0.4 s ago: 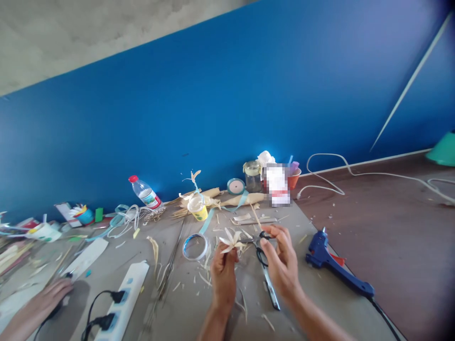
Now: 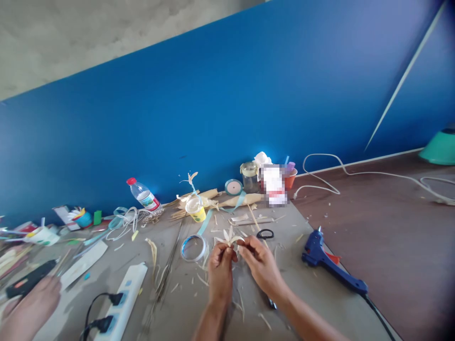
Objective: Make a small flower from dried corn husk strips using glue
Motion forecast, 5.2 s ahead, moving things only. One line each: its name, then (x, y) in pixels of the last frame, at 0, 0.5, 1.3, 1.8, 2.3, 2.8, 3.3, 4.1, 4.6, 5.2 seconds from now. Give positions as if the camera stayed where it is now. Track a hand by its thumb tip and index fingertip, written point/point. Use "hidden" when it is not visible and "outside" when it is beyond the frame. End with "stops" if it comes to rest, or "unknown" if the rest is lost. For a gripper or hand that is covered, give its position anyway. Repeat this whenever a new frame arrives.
corn husk flower on wire stem: (230, 241) (237, 241) (245, 231) (238, 223) (251, 223) hidden hidden (242, 157) (301, 78) hidden
left hand: (231, 247)/(234, 251) (240, 251)/(245, 256) (246, 254)/(249, 256) (241, 250)/(245, 257) (212, 241)/(214, 246) (225, 254)/(232, 256) (234, 263)/(233, 259) (231, 256)/(232, 261) (230, 258)/(233, 261) (210, 240)/(212, 244)
right hand: (240, 248)/(238, 247) (239, 245)/(245, 252) (248, 234)/(245, 240) (245, 238)/(239, 236) (249, 232)/(249, 234) (239, 213)/(238, 214) (223, 215)/(225, 213) (231, 174)/(234, 176) (268, 110)/(273, 110) (232, 196)/(236, 201)

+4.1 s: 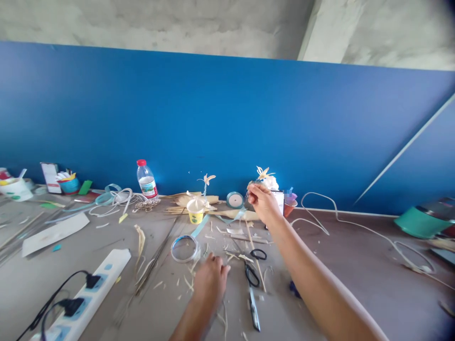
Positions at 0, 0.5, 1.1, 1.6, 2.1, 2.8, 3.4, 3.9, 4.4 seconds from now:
corn husk flower on wire stem: (264, 174) (348, 130) hidden hidden hidden hidden hidden hidden hidden
left hand: (223, 265)/(223, 271) (222, 268)/(224, 271) (212, 243)/(211, 248) (219, 247)/(221, 241) (228, 251)/(227, 241) (231, 256)/(225, 236) (238, 266)/(242, 248) (219, 255)/(225, 240) (233, 258)/(237, 250)
right hand: (250, 186)/(250, 189) (308, 144)/(314, 145) (242, 207)/(244, 213) (222, 206)/(222, 205) (230, 234)/(229, 236) (236, 242)/(237, 248) (236, 245)/(233, 246) (287, 223)/(280, 233) (243, 243)/(235, 239)

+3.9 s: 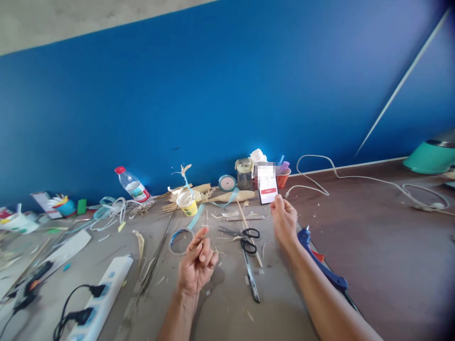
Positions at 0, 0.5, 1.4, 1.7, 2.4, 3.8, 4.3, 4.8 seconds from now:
left hand: (203, 245)/(209, 229) (221, 244)/(226, 235) (220, 246)/(227, 234) (215, 245)/(222, 233) (211, 241)/(216, 235) (224, 243)/(223, 240) (195, 233)/(197, 229) (185, 235)/(186, 227)
right hand: (274, 196)/(269, 208) (230, 227)/(224, 224) (232, 224)/(233, 230) (235, 218)/(239, 229) (236, 218)/(242, 232) (223, 232)/(225, 239) (241, 221)/(234, 218) (220, 257)/(213, 257)

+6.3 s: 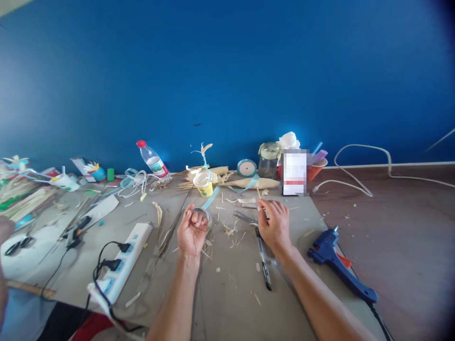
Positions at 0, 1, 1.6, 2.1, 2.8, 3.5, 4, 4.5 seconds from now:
left hand: (192, 211)/(192, 207) (222, 218)/(220, 208) (224, 223)/(230, 216) (225, 226)/(232, 223) (230, 223)/(236, 222) (222, 219)/(224, 219) (230, 223)/(231, 222) (230, 223)/(231, 229)

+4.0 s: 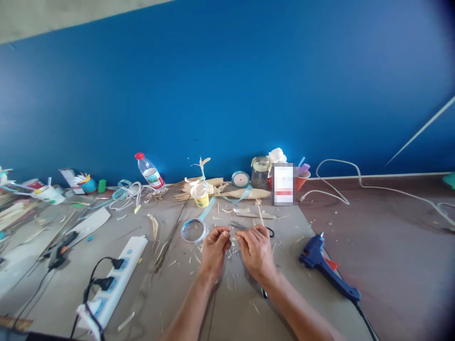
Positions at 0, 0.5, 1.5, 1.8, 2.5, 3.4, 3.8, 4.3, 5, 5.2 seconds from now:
left hand: (228, 232)/(229, 232) (228, 232)/(229, 238) (231, 236)/(232, 237) (232, 236)/(233, 238) (235, 235)/(227, 227) (241, 245)/(233, 231) (241, 244)/(234, 231) (237, 237)/(237, 243) stops
right hand: (239, 235)/(236, 239) (240, 233)/(240, 248) (241, 228)/(242, 245) (240, 229)/(241, 246) (237, 232)/(239, 248) (239, 238)/(232, 234) (239, 243)/(236, 247) (237, 234)/(235, 236) (237, 233)/(232, 234) (238, 232)/(237, 237)

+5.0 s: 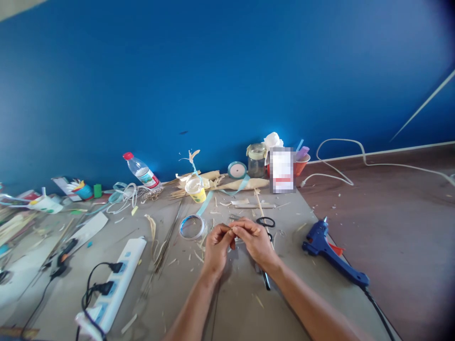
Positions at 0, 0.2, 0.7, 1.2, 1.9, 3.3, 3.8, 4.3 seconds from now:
thin corn husk strip: (232, 229) (233, 229) (231, 230) (233, 229) (236, 228) (232, 231) (232, 229) (220, 233)
left hand: (233, 230)/(234, 238) (235, 231)/(235, 239) (233, 230)/(233, 239) (236, 232)/(235, 241) (238, 234)/(236, 235) (228, 230)/(231, 243) (233, 232)/(234, 234) (227, 228)/(228, 230)
right hand: (234, 228)/(229, 229) (235, 226)/(234, 231) (232, 229)/(229, 226) (235, 228)/(235, 233) (236, 226)/(244, 232) (234, 227)/(240, 235) (237, 223)/(244, 235) (254, 210)/(252, 199)

